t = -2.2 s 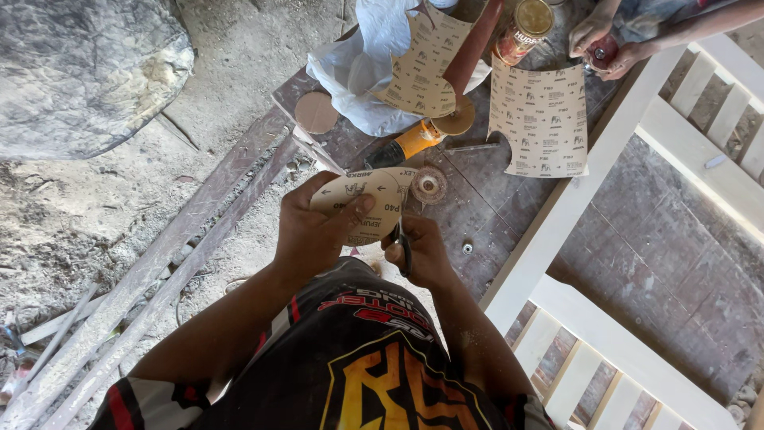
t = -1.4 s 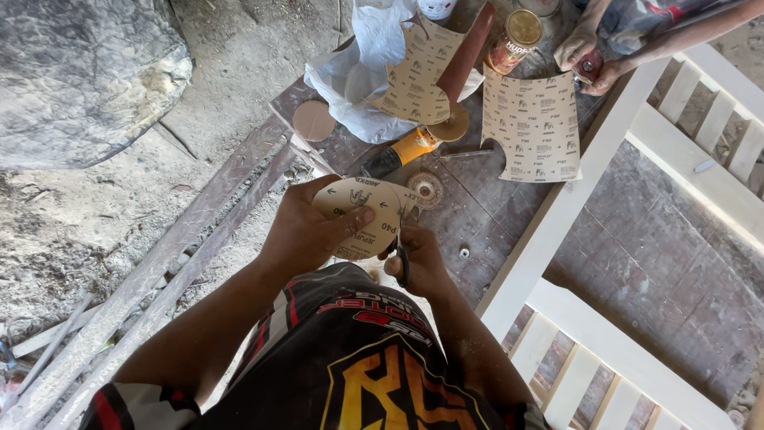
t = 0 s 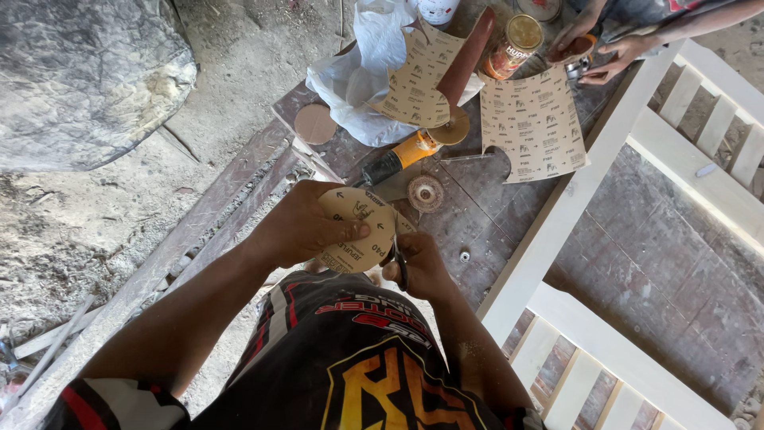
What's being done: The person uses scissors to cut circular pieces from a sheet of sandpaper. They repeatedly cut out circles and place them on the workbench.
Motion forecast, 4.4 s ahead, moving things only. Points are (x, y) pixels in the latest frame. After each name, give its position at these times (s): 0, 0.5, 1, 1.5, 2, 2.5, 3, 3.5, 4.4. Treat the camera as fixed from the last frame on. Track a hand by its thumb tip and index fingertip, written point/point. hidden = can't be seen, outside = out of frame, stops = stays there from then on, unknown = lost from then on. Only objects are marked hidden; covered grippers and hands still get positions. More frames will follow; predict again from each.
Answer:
round sandpaper disc: (355, 229) (351, 230) (343, 231) (373, 227) (381, 233) (380, 225) (394, 213) (443, 239) (449, 251)
black-handled scissors: (398, 258) (395, 255) (391, 248) (414, 218) (421, 238) (425, 219) (442, 224) (490, 267) (496, 284)
left hand: (367, 231)/(362, 216) (360, 235)/(358, 219) (355, 244)/(357, 225) (374, 228)/(374, 218) (368, 222)/(376, 227) (378, 231)/(374, 204) (404, 211)/(405, 206) (454, 243)/(454, 244) (456, 259)/(457, 253)
right hand: (387, 272)/(392, 266) (384, 273)/(389, 264) (383, 266)/(388, 262) (390, 228)/(394, 224) (394, 249)/(394, 244) (397, 222)/(396, 214) (413, 225)/(413, 221) (457, 256)/(459, 249) (468, 267)/(467, 269)

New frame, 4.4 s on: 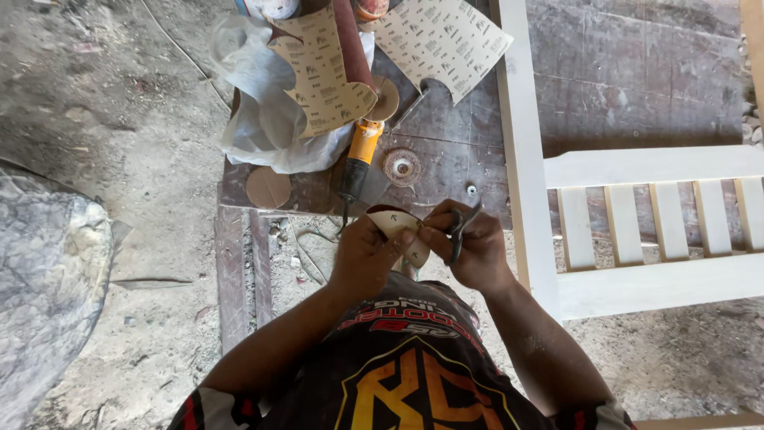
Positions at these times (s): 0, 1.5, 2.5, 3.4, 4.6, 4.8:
round sandpaper disc: (399, 232) (409, 237) (430, 210) (421, 218) (423, 222) (438, 239)
black-handled scissors: (460, 229) (460, 238) (475, 199) (457, 204) (468, 230) (477, 230)
left hand: (409, 235)/(410, 225) (409, 250)/(401, 253) (421, 216)/(425, 209) (437, 260)/(422, 173) (445, 233)/(433, 204) (455, 245)/(448, 208)
right hand: (425, 234)/(425, 236) (428, 244)/(428, 251) (446, 207)/(445, 205) (432, 217)/(429, 214) (431, 234)/(419, 224) (458, 246)/(443, 230)

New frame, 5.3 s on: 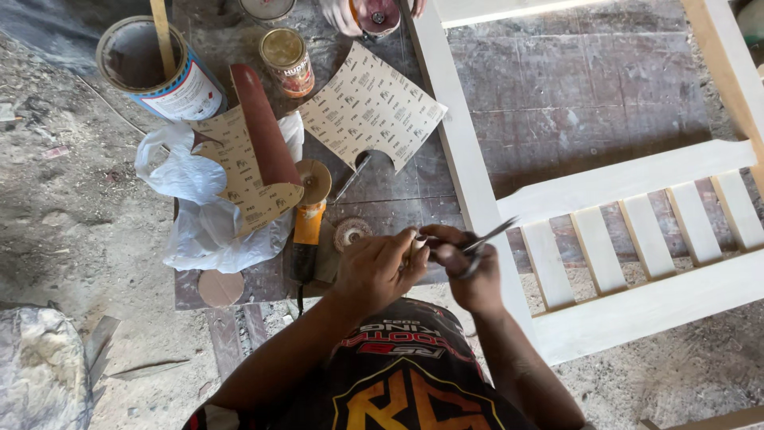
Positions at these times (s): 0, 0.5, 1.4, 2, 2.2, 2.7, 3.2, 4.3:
round sandpaper disc: (421, 244) (429, 251) (422, 255) (413, 269) (402, 229) (409, 217) stops
black-handled scissors: (476, 246) (479, 241) (471, 238) (476, 268) (481, 232) (426, 264) (416, 253) (416, 258)
left hand: (431, 257)/(419, 235) (415, 240)/(425, 237) (414, 232)/(411, 241) (407, 256)/(410, 258) (391, 224)/(395, 224) (395, 212)/(393, 212) stops
right hand: (447, 251)/(428, 234) (450, 241)/(434, 232) (444, 244)/(430, 239) (441, 279)/(434, 260) (446, 245)/(444, 246) (408, 274)/(419, 277) (406, 261)/(406, 267) (410, 266)/(411, 281)

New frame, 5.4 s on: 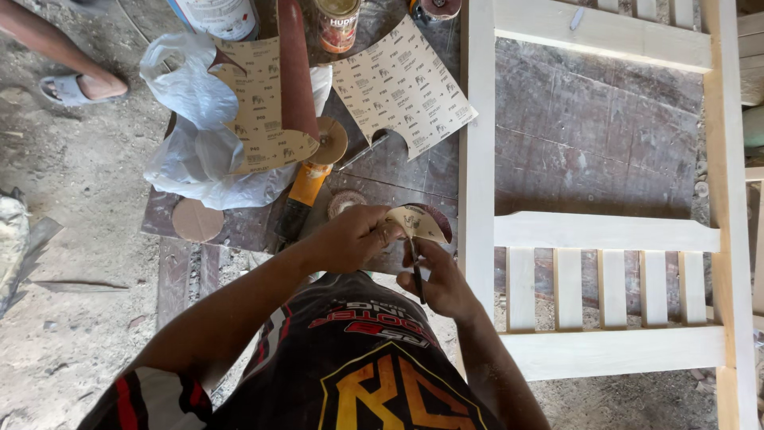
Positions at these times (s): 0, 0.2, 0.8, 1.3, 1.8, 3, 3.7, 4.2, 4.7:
round sandpaper disc: (418, 223) (422, 228) (426, 238) (429, 244) (413, 239) (345, 206) (341, 209) (324, 199) (360, 224)
black-handled scissors: (414, 259) (419, 260) (428, 265) (426, 270) (462, 242) (365, 244) (360, 243) (396, 229) (413, 202)
left hand: (398, 229)/(397, 235) (400, 234)/(392, 237) (408, 240)/(403, 238) (404, 242)/(407, 244) (400, 253)/(402, 237) (338, 208)/(331, 211) (334, 213)/(328, 220) (331, 211)/(325, 200) (334, 228)/(343, 190)
right hand: (398, 279)/(406, 267) (399, 281)/(414, 262) (408, 286)/(422, 256) (418, 291)/(424, 250) (431, 245)/(432, 233) (344, 262)/(361, 246) (342, 259)/(353, 246) (374, 248)/(367, 233) (378, 223)/(373, 205)

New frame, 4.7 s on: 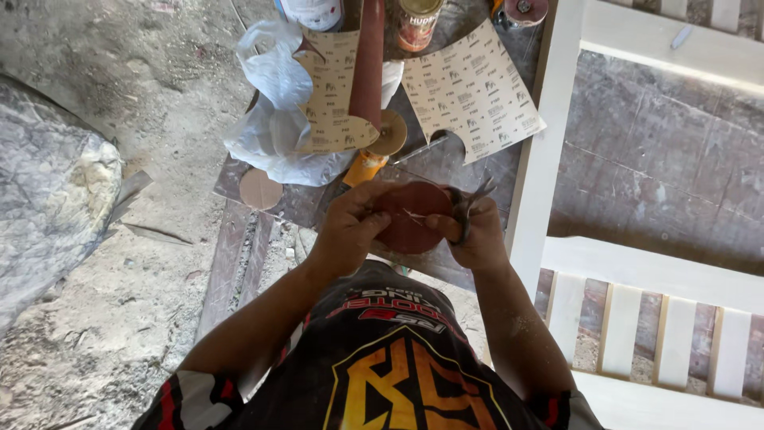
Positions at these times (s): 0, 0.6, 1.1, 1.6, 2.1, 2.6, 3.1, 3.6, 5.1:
round sandpaper disc: (412, 217) (408, 234) (387, 225) (388, 231) (390, 233) (394, 229) (388, 206) stops
black-handled scissors: (466, 205) (448, 216) (440, 210) (438, 221) (449, 219) (457, 218) (398, 257) (395, 247) (402, 242)
left hand: (388, 216)/(403, 184) (403, 266)/(404, 200) (382, 247)/(380, 206) (380, 225)/(379, 216) (387, 223)/(392, 214) (388, 218)/(391, 212) (371, 193)/(372, 193) (372, 196)/(372, 196) (378, 201)/(380, 200)
right hand: (429, 220)/(427, 203) (426, 231)/(419, 206) (407, 226)/(405, 211) (404, 235)/(397, 212) (416, 222)/(412, 218) (417, 220)/(416, 216) (383, 277)/(391, 264) (380, 268)/(388, 268) (389, 253)/(400, 267)

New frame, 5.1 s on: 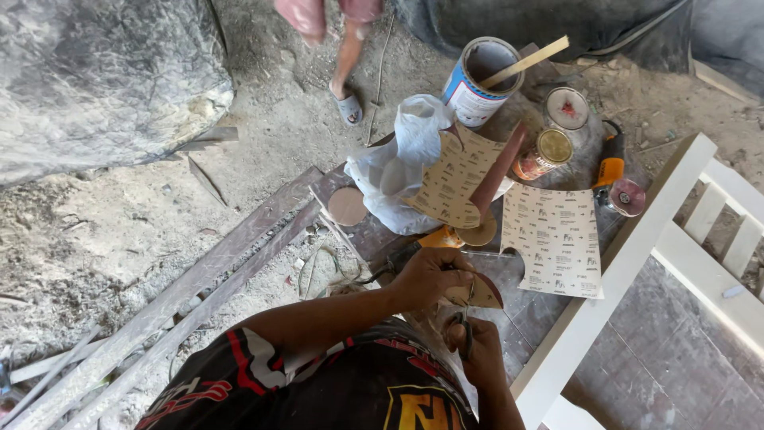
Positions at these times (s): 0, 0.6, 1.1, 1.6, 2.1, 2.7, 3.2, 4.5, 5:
round sandpaper disc: (474, 289) (483, 276) (452, 265) (455, 294) (481, 340) (566, 247) hidden (471, 291) (477, 255)
black-handled scissors: (466, 322) (466, 332) (514, 322) (502, 314) (524, 307) stops
orange angle grinder with tan backing pad: (441, 240) (441, 240) (441, 240) (441, 240) (441, 240) (451, 244) (448, 258) (452, 270) (447, 271)
left hand: (469, 278)/(470, 277) (471, 264)/(474, 261) (439, 259)/(448, 276) (454, 291)/(455, 289) (473, 337)/(479, 327) (441, 263)/(439, 239) (437, 275)/(433, 246) (465, 257)/(459, 240) (474, 251)/(470, 237)
right hand: (458, 326)/(449, 342) (461, 344)/(447, 350) (497, 315)/(508, 341) (502, 317)/(501, 321) (491, 350)/(490, 346) (592, 260)/(645, 243) unknown

